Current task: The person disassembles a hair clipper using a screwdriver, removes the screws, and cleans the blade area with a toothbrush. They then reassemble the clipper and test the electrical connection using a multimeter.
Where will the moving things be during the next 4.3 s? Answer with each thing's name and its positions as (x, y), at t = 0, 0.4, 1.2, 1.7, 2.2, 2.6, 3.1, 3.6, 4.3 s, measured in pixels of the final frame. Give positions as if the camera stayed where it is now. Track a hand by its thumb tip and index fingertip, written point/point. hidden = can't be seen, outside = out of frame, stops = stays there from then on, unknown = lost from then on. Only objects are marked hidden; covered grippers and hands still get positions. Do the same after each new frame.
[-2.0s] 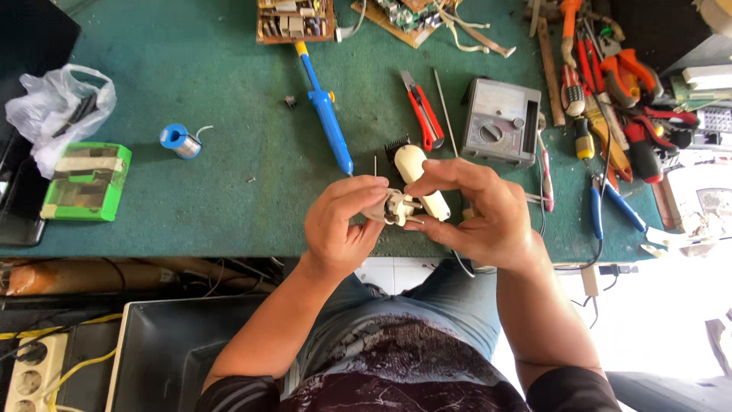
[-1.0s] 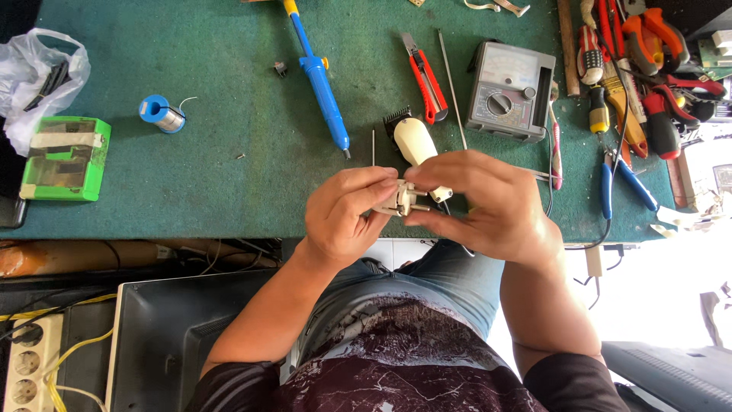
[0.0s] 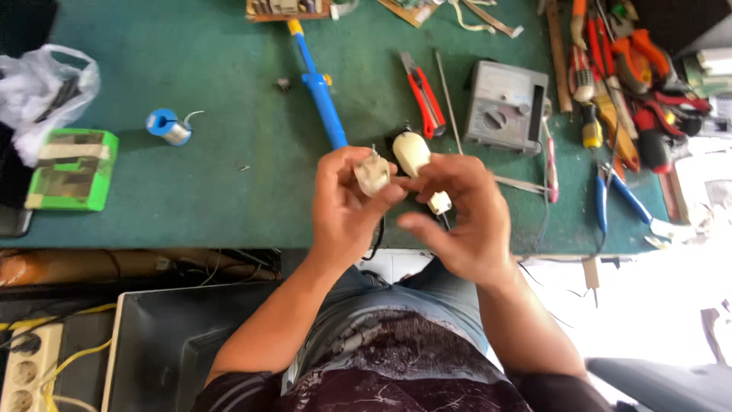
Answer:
white two-pin power plug: (372, 174) (352, 166) (223, 226) (260, 214) (335, 187) (337, 189) (343, 187) stops
small metal screw: (245, 167) (245, 167) (245, 167) (301, 180) (364, 195) (352, 193) (354, 191) hidden hidden
left hand: (395, 186)/(363, 148) (359, 173)/(341, 151) (190, 220)/(213, 215) (227, 201)/(246, 204) (299, 168)/(329, 174) (306, 168)/(334, 175) (315, 169)/(337, 178) stops
right hand: (399, 215)/(422, 167) (371, 220)/(372, 202) (270, 174)/(270, 167) (277, 162)/(281, 157) (369, 198)/(368, 189) (356, 198)/(355, 193) (356, 198)/(356, 191) (355, 196)/(357, 197) (354, 197)/(354, 196)

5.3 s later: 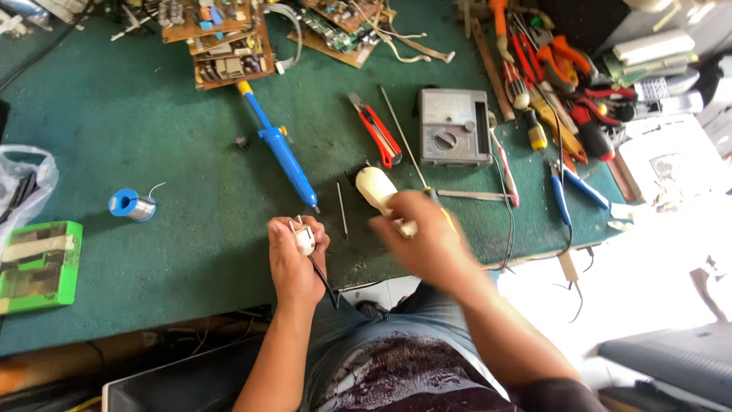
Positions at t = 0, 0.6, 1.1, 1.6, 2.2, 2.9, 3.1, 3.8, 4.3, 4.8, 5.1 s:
white two-pin power plug: (304, 239) (291, 240) stops
long screwdriver with black and yellow handle: (417, 169) (493, 135) (478, 204) (493, 216) (466, 228) (463, 231) (463, 230) (456, 216) (455, 225) (450, 209) (451, 216)
left hand: (271, 223)/(296, 228) (257, 224)/(287, 230) (255, 225)/(283, 233) (263, 221)/(291, 231) (262, 223)/(290, 230) (260, 223)/(288, 231) stops
right hand: (376, 225)/(386, 206) (567, 179)/(562, 184) (547, 179)/(522, 170) (470, 218)/(478, 206) (431, 230)/(447, 227) (429, 233)/(445, 227) (427, 235)/(444, 230) (428, 228)/(429, 216) (417, 225)/(427, 218) (431, 218)/(430, 206) (425, 218)/(429, 213)

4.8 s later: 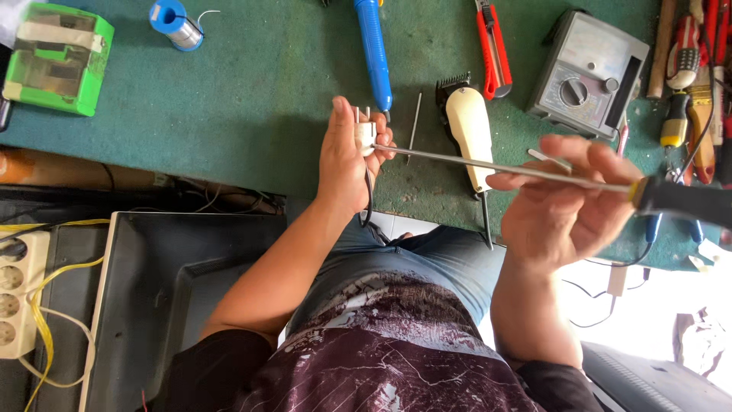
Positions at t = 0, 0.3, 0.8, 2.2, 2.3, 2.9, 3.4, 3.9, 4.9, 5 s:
white two-pin power plug: (365, 137) (367, 140) (367, 141) (367, 139) (366, 141) (366, 142) (366, 140) (363, 138) (335, 171) (342, 160)
long screwdriver with black and yellow handle: (583, 183) (582, 191) (576, 201) (571, 192) (566, 198) (568, 197) (568, 197) (574, 216) hidden hidden
left hand: (336, 103)/(361, 125) (338, 102)/(360, 129) (341, 103)/(363, 128) (340, 103)/(358, 128) (338, 103)/(356, 128) (340, 105)/(360, 127) (342, 107)/(358, 125) (338, 107)/(347, 122) (331, 139)/(337, 149) (343, 138)/(334, 146)
right hand: (568, 185)/(578, 171) (567, 184)/(567, 179) (648, 228)/(659, 211) (661, 229)/(703, 175) (648, 230)/(676, 196) (644, 222)/(662, 197) (631, 207)/(650, 201) (618, 217)/(628, 219) (711, 212)/(699, 205) unknown

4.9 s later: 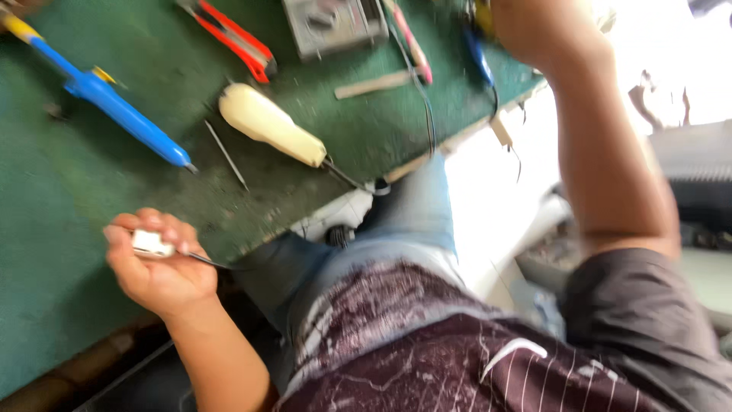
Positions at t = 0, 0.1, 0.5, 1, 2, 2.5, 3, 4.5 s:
white two-pin power plug: (151, 244) (140, 233) (175, 245) (307, 281) (269, 287) (248, 290) (253, 255) (277, 252)
red multimeter probe: hidden hidden hidden hidden (291, 283) (329, 195) (312, 237) (311, 254)
black multimeter probe: hidden hidden hidden hidden (332, 265) (363, 205) (349, 232) (318, 239)
left hand: (111, 225)/(135, 225) (113, 219)/(124, 226) (208, 257)/(182, 233) (338, 287)/(336, 284) (355, 317)/(348, 316) (286, 288)/(245, 278) (276, 252)/(260, 245) (294, 261)/(295, 249)

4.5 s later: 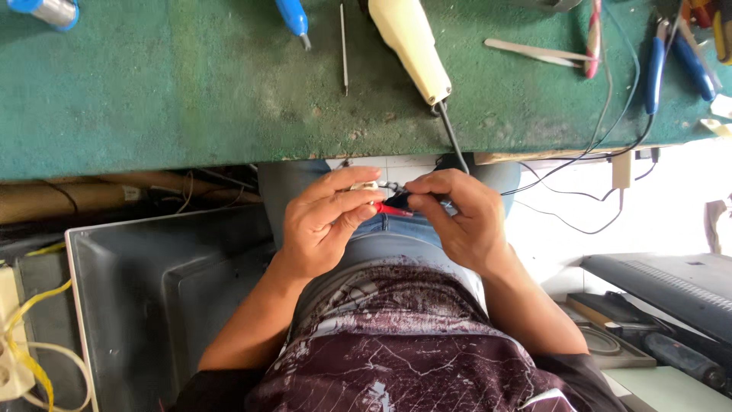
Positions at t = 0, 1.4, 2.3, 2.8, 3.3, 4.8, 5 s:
white two-pin power plug: (365, 190) (304, 151) (293, 138) stops
red multimeter probe: (391, 209) (341, 181) (310, 166) (315, 168) (315, 166) (326, 180) (326, 179)
black multimeter probe: (400, 199) (346, 161) (321, 152) (323, 151) (326, 149) outside outside
left hand: (376, 207)/(383, 196) (304, 163)/(311, 153) (271, 138)/(284, 131) (275, 140)/(287, 132) (276, 138)/(290, 130) (294, 153)/(304, 146) (296, 153)/(304, 147)
right hand: (410, 198)/(414, 185) (412, 96)/(455, 28) (419, 101)/(446, 54) (408, 102)/(443, 37) (405, 100)/(440, 21) outside outside

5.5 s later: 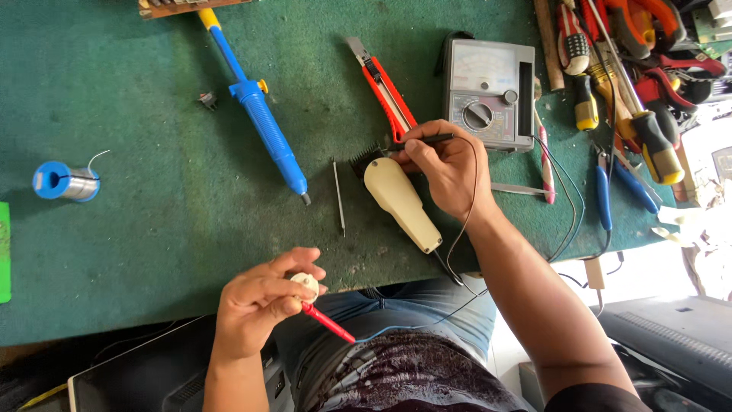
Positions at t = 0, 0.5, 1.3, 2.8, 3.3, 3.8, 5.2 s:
white two-pin power plug: (304, 287) (304, 284) (300, 284) (295, 283) (291, 281) (298, 280) (296, 287)
red multimeter probe: (328, 323) (325, 319) (323, 319) (319, 319) (316, 313) stops
black multimeter probe: (421, 141) (419, 143) (418, 144) (444, 146) (342, 278) (343, 290) (330, 277)
left hand: (298, 306)/(310, 298) (293, 304)/(306, 297) (293, 301)/(307, 294) (289, 302)/(296, 282) (288, 292)/(295, 281) (287, 291)/(294, 280) (278, 292)/(292, 284)
right hand: (409, 141)/(405, 141) (405, 143)/(400, 142) (404, 144)/(401, 143) (430, 150)/(429, 142) (333, 283)/(324, 269) (333, 295)/(322, 285) (362, 271)/(352, 253)

